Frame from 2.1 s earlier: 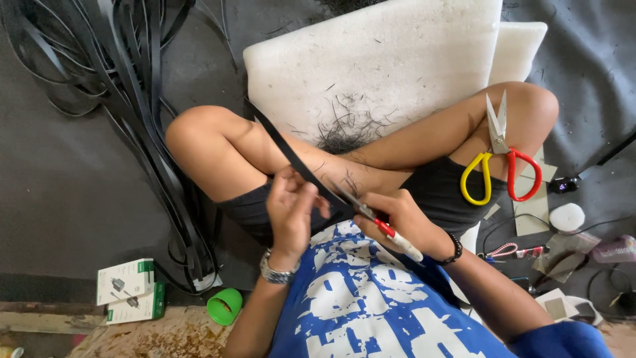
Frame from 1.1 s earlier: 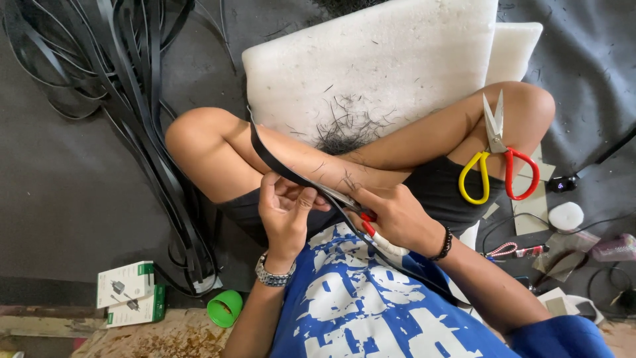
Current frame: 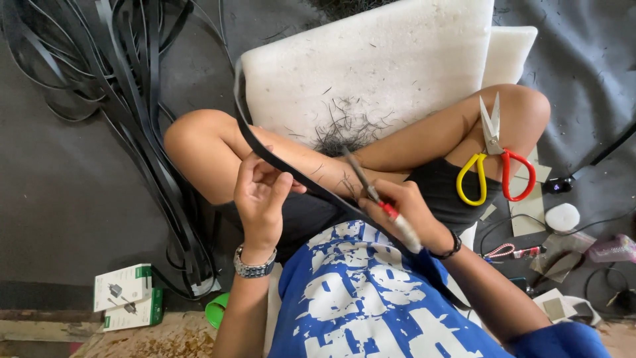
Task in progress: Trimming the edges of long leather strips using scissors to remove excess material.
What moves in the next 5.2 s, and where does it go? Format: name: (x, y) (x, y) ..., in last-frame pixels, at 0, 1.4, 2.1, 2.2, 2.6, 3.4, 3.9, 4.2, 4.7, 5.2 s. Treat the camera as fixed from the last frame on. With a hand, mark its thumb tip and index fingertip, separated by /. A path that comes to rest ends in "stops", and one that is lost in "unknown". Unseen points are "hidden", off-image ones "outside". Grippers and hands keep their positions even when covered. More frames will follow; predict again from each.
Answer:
scissors with red and white handles: (385, 206) (363, 211) (379, 207) (376, 219) (361, 211) (364, 210) (369, 222) (365, 212) (362, 211) (360, 210)
left hand: (288, 174)/(269, 145) (319, 192)/(302, 166) (280, 168)/(268, 147) (281, 168)/(268, 148) (309, 181)/(298, 166) (325, 192)/(315, 175) (293, 175)/(289, 158) (291, 176)/(280, 165) (312, 183)/(302, 173) (322, 189)/(315, 174)
right hand: (360, 205)/(366, 205) (353, 208)/(358, 203) (353, 207)/(364, 224) (354, 218)/(369, 219) (348, 208)/(354, 200) (355, 205)/(356, 199) (342, 218)/(351, 221) (348, 210)/(352, 193) (349, 206)/(354, 200) (350, 205)/(354, 201)

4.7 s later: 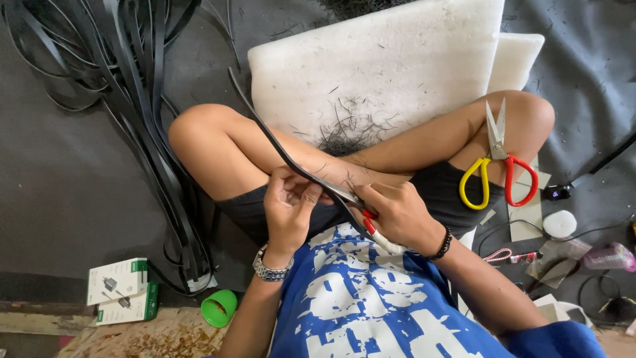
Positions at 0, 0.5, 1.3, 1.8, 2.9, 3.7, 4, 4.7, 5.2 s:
black leather strip: (314, 179) (322, 182) (311, 186) (321, 178) (325, 182) (336, 195) (342, 195) (340, 202) (339, 199)
scissors with red and white handles: (366, 213) (364, 212) (382, 205) (363, 209) (364, 209) (366, 206) (373, 204) (370, 212) (365, 207)
left hand: (317, 184)/(307, 173) (327, 190)/(320, 175) (284, 166)/(280, 154) (314, 175)/(310, 169) (311, 176)/(312, 172) (329, 188)/(329, 186) (333, 190)/(334, 186) (291, 168)/(294, 163) (306, 175)/(310, 171)
right hand: (353, 208)/(358, 201) (354, 207)/(358, 203) (358, 198)/(362, 217) (351, 203)/(354, 194) (353, 204)/(360, 200) (356, 199)/(359, 197) (346, 195)/(350, 204) (353, 208)/(355, 197) (353, 200)/(359, 196)

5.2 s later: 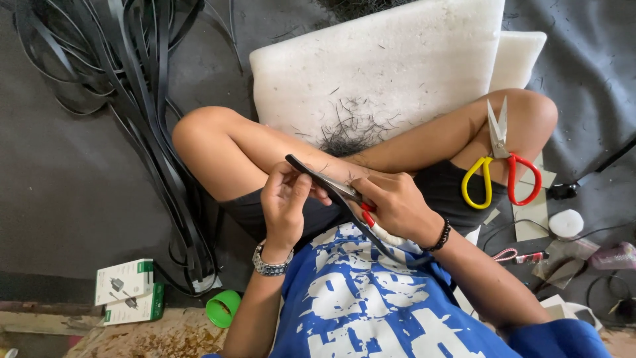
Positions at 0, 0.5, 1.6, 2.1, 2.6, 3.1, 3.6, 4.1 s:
black leather strip: (338, 200) (340, 204) (343, 163) (312, 135) (315, 120) (317, 120) (319, 118) (329, 118)
scissors with red and white handles: (365, 207) (364, 206) (407, 193) (383, 208) (361, 216) (367, 216) stops
left hand: (305, 176)/(309, 171) (317, 183)/(321, 180) (247, 161)/(278, 153) (286, 156)/(257, 147) (316, 181)/(285, 165) (320, 183)/(289, 166) (323, 185)/(288, 165) (335, 194)/(305, 169)
right hand: (352, 200)/(358, 196) (351, 196)/(353, 192) (383, 175)/(391, 177) (350, 199)/(363, 191) (341, 210)/(345, 197) (347, 213)/(349, 199) (352, 211)/(353, 200) (356, 209)/(358, 204)

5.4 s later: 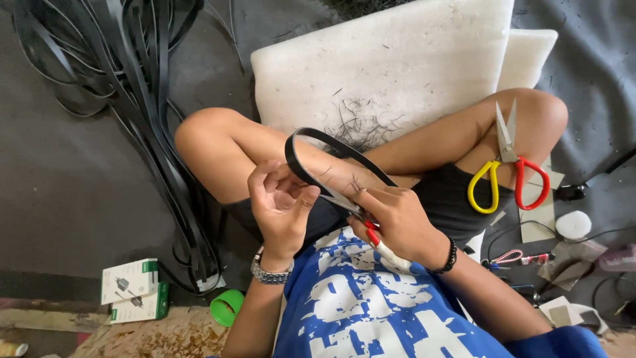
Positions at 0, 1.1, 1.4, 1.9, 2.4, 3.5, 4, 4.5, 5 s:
black leather strip: (308, 131) (319, 132) (319, 132) (330, 130) (311, 132) (314, 141) (313, 139) (316, 143) (316, 144)
scissors with red and white handles: (368, 223) (369, 223) (372, 222) (384, 226) (374, 224) (384, 217) (398, 208) (378, 219) (378, 220)
left hand: (318, 187)/(276, 157) (326, 194)/(288, 165) (330, 197)/(293, 166) (324, 184)/(293, 147) (320, 182)/(286, 153) (330, 192)/(297, 159) (314, 172)/(289, 141) (329, 183)/(299, 152) (328, 187)/(297, 152)
right hand: (352, 216)/(352, 205) (359, 217)/(359, 210) (362, 216)/(364, 210) (358, 217)/(363, 220) (358, 220)/(355, 206) (361, 208)/(368, 209) (371, 194)/(374, 214) (363, 217)/(374, 214) (364, 217)/(375, 215)

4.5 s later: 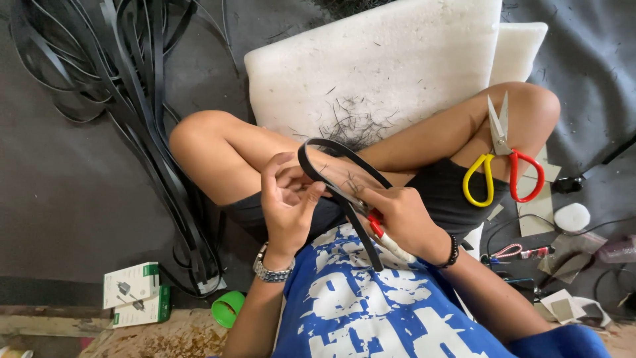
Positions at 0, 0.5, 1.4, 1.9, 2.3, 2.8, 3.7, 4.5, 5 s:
scissors with red and white handles: (373, 218) (373, 219) (383, 220) (372, 218) (368, 217) (371, 216) (390, 210) (368, 217) (380, 214)
left hand: (322, 183)/(292, 153) (321, 187)/(290, 153) (318, 181)/(288, 146) (311, 179)/(267, 148) (318, 184)/(278, 157) (325, 187)/(288, 158) (320, 170)/(297, 140) (317, 179)/(280, 158) (326, 189)/(293, 163)
right hand: (358, 215)/(368, 212) (359, 215)/(370, 213) (358, 214)/(368, 218) (355, 220)/(363, 209) (359, 211)/(363, 208) (362, 209)/(367, 209) (366, 209)/(369, 213) (361, 209)/(355, 204) (364, 208)/(369, 210)

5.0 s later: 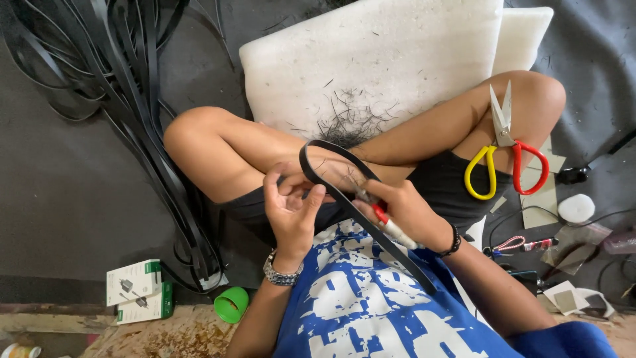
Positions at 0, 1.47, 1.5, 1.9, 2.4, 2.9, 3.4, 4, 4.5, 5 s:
black leather strip: (307, 146) (306, 148) (308, 148) (311, 150) (293, 148) (310, 156) (268, 140) (269, 150) (290, 152) (298, 152)
scissors with red and white handles: (378, 211) (365, 217) (365, 217) (383, 209) (389, 213) (368, 225) (383, 223) (392, 213) (370, 219) (371, 217)
left hand: (323, 187)/(289, 161) (318, 183)/(287, 162) (320, 184)/(288, 162) (324, 186)/(295, 162) (296, 168)/(258, 143) (294, 170)/(304, 161) (281, 158)/(275, 144) (294, 176)/(283, 166) (315, 186)/(306, 175) (323, 192)/(312, 176)
right hand: (361, 205)/(367, 207) (351, 215)/(357, 206) (350, 214)/(356, 205) (357, 202)/(367, 215) (361, 208)/(372, 210) (346, 221)/(347, 215) (358, 223)/(369, 229) (366, 216)/(371, 207) (354, 218)/(358, 206) (357, 215)/(362, 205)

